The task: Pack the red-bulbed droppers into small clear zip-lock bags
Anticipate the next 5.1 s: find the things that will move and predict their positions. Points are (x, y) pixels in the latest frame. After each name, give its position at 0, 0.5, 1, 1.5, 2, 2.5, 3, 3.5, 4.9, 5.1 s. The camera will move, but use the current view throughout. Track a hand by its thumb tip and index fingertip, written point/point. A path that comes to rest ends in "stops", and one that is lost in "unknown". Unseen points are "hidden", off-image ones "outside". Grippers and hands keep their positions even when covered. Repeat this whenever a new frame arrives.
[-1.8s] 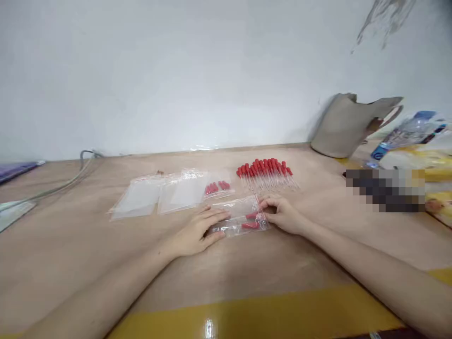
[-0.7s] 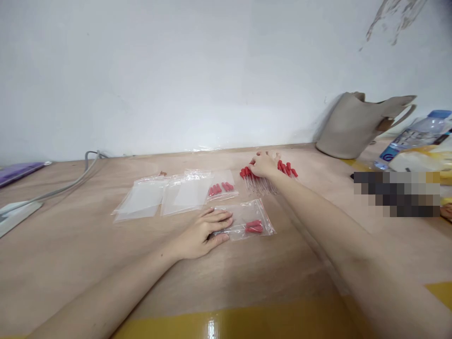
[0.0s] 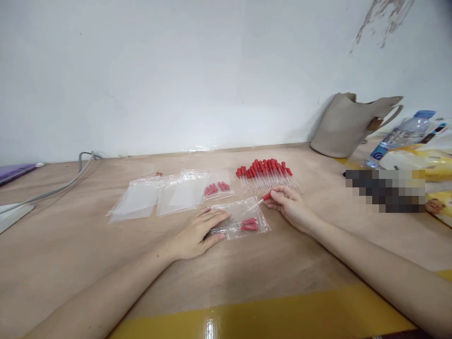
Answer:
red-bulbed dropper: (260, 202) (241, 218) (237, 218) (237, 218) (237, 218) (237, 218) (237, 218) (237, 218) hidden hidden
red-bulbed dropper: hidden hidden hidden (250, 178) (275, 186) (277, 195) (270, 199) (257, 210) (237, 213) (235, 215)
right hand: (271, 190)/(273, 193) (256, 212)/(259, 214) (254, 184)/(253, 186) (250, 176)/(250, 178) (274, 173)/(278, 178) (272, 198)/(267, 199) (269, 206)/(265, 204) (268, 214)/(263, 198) (250, 207)/(247, 208) (250, 208)/(249, 209)

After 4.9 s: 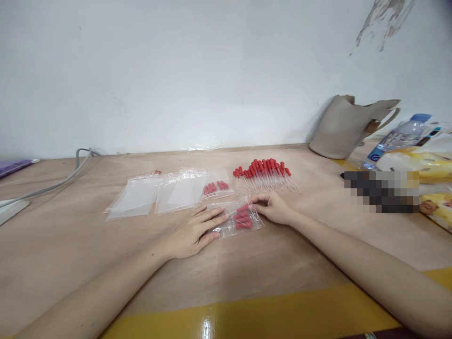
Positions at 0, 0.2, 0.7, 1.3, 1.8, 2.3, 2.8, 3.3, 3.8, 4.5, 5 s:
red-bulbed dropper: hidden hidden hidden hidden (249, 172) (269, 188) (263, 194) (243, 210) (236, 211) (232, 211) hidden
right hand: (248, 206)/(245, 208) (248, 207)/(247, 209) (256, 192)/(252, 192) (238, 174)/(238, 170) (246, 168)/(246, 160) (267, 183)/(279, 179) (267, 187)/(276, 186) (253, 208)/(254, 204) (247, 207)/(251, 207) (251, 204)/(247, 207) (251, 208)/(243, 191)

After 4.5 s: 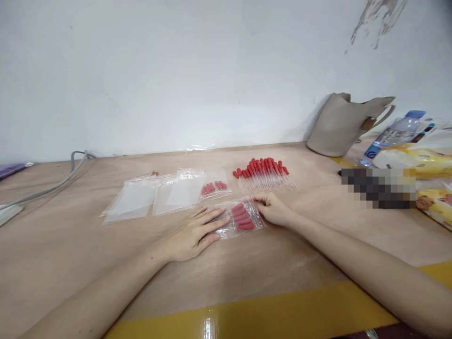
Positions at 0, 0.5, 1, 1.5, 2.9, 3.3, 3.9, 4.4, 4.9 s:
clear zip-lock bag: (236, 218) (237, 218) (229, 166) (211, 181) stops
clear zip-lock bag: hidden (179, 190) (179, 189) (178, 186) (234, 220) (233, 219) stops
red-bulbed dropper: hidden hidden hidden hidden (258, 182) (257, 189) (253, 198) (247, 214) (244, 213)
left hand: (218, 235)/(232, 218) (219, 235)/(230, 215) (193, 199)/(186, 184) (188, 198)/(182, 186) (219, 228)/(226, 214) (218, 228)/(218, 209) (214, 219)/(214, 209) (215, 218)/(218, 206) (221, 224)/(228, 213)
right hand: (250, 204)/(246, 207) (250, 208)/(241, 191) (248, 160)/(248, 155) (215, 188)/(216, 181) (254, 181)/(261, 165) (252, 190)/(262, 176) (257, 195)/(259, 192) (257, 219)/(248, 215) (254, 216)/(253, 214)

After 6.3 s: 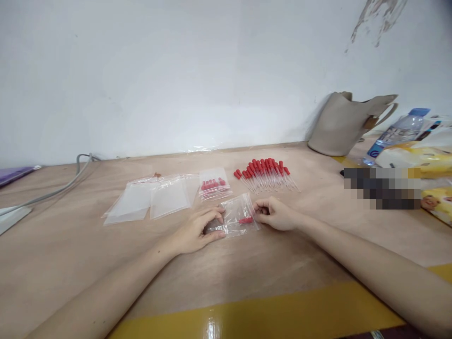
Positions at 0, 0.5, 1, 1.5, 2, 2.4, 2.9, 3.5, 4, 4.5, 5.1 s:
red-bulbed dropper: hidden hidden hidden (242, 177) (268, 187) (258, 199) (248, 217) (234, 220) stops
red-bulbed dropper: hidden hidden hidden hidden (243, 179) (243, 179) (243, 179) (243, 179) (241, 177) (243, 170) (267, 191)
left hand: (225, 234)/(224, 226) (224, 233)/(224, 224) (222, 230)/(230, 220) (222, 230)/(230, 219) (221, 233)/(230, 218) (222, 234)/(226, 215) (222, 234)/(226, 211) (223, 234)/(221, 223) (222, 232)/(217, 228) (223, 234)/(228, 214) (223, 234)/(228, 213)
right hand: (254, 220)/(251, 220) (254, 218)/(251, 226) (242, 179)/(242, 182) (238, 174)/(239, 175) (269, 173)/(275, 166) (267, 187)/(270, 185) (261, 217)/(263, 214) (252, 210)/(249, 210) (238, 174)/(239, 173) (241, 162)/(242, 163) (270, 178)/(276, 178)

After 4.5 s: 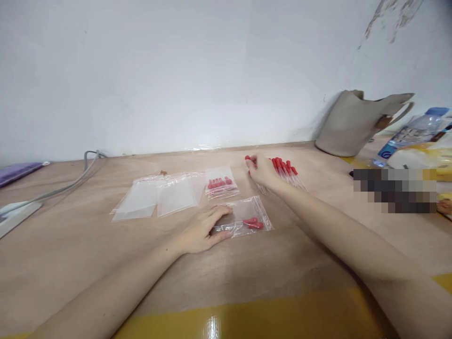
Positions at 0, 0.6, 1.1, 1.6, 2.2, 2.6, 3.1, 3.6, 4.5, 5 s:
clear zip-lock bag: (244, 217) (243, 216) (243, 215) (240, 215) (242, 214) (241, 215) (232, 205) (242, 215) stops
red-bulbed dropper: (249, 169) (274, 191) (257, 211) (240, 216) (239, 215) (239, 215) (239, 215) (239, 215) hidden hidden
red-bulbed dropper: hidden hidden hidden hidden hidden (264, 172) (263, 168) (279, 188) (251, 211) (241, 213)
left hand: (230, 233)/(235, 213) (230, 233)/(235, 212) (230, 233)/(235, 210) (231, 232)/(236, 211) (230, 231)/(236, 211) (227, 228)/(236, 210) (219, 218)/(227, 201) (228, 231)/(236, 211) (232, 233)/(236, 205) (233, 233)/(239, 206)
right hand: (247, 161)/(248, 162) (278, 177)/(283, 177) (267, 210)/(267, 209) (256, 212)/(262, 216) (260, 220)/(262, 214) (259, 165)/(257, 164) (258, 162)/(257, 161) (283, 171)/(285, 172) (261, 208)/(259, 205) (259, 208)/(256, 212)

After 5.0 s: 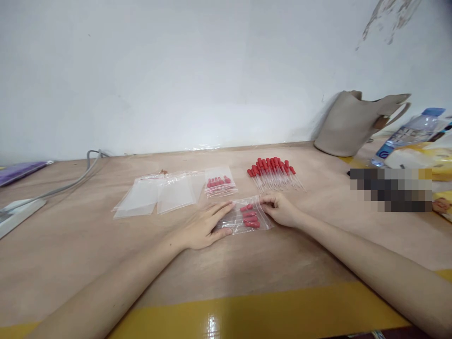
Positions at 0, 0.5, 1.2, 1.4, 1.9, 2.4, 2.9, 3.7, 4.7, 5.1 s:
clear zip-lock bag: (242, 216) (243, 215) (245, 215) (245, 216) (244, 216) (243, 215) (242, 214) (243, 215) (216, 178) (217, 179)
clear zip-lock bag: hidden hidden hidden hidden hidden (177, 192) (177, 192) (177, 192) (174, 189) (184, 176)
red-bulbed dropper: hidden (266, 172) (274, 180) (277, 183) (258, 199) (248, 206) (240, 206) (237, 208) hidden hidden
left hand: (231, 231)/(237, 204) (231, 232)/(235, 210) (231, 232)/(236, 211) (231, 232)/(236, 211) (231, 232)/(236, 204) (231, 231)/(237, 205) (231, 231)/(238, 205) (231, 230)/(240, 209) (182, 195)/(177, 193) (189, 189)/(190, 177)
right hand: (257, 207)/(254, 210) (260, 170)/(262, 172) unknown

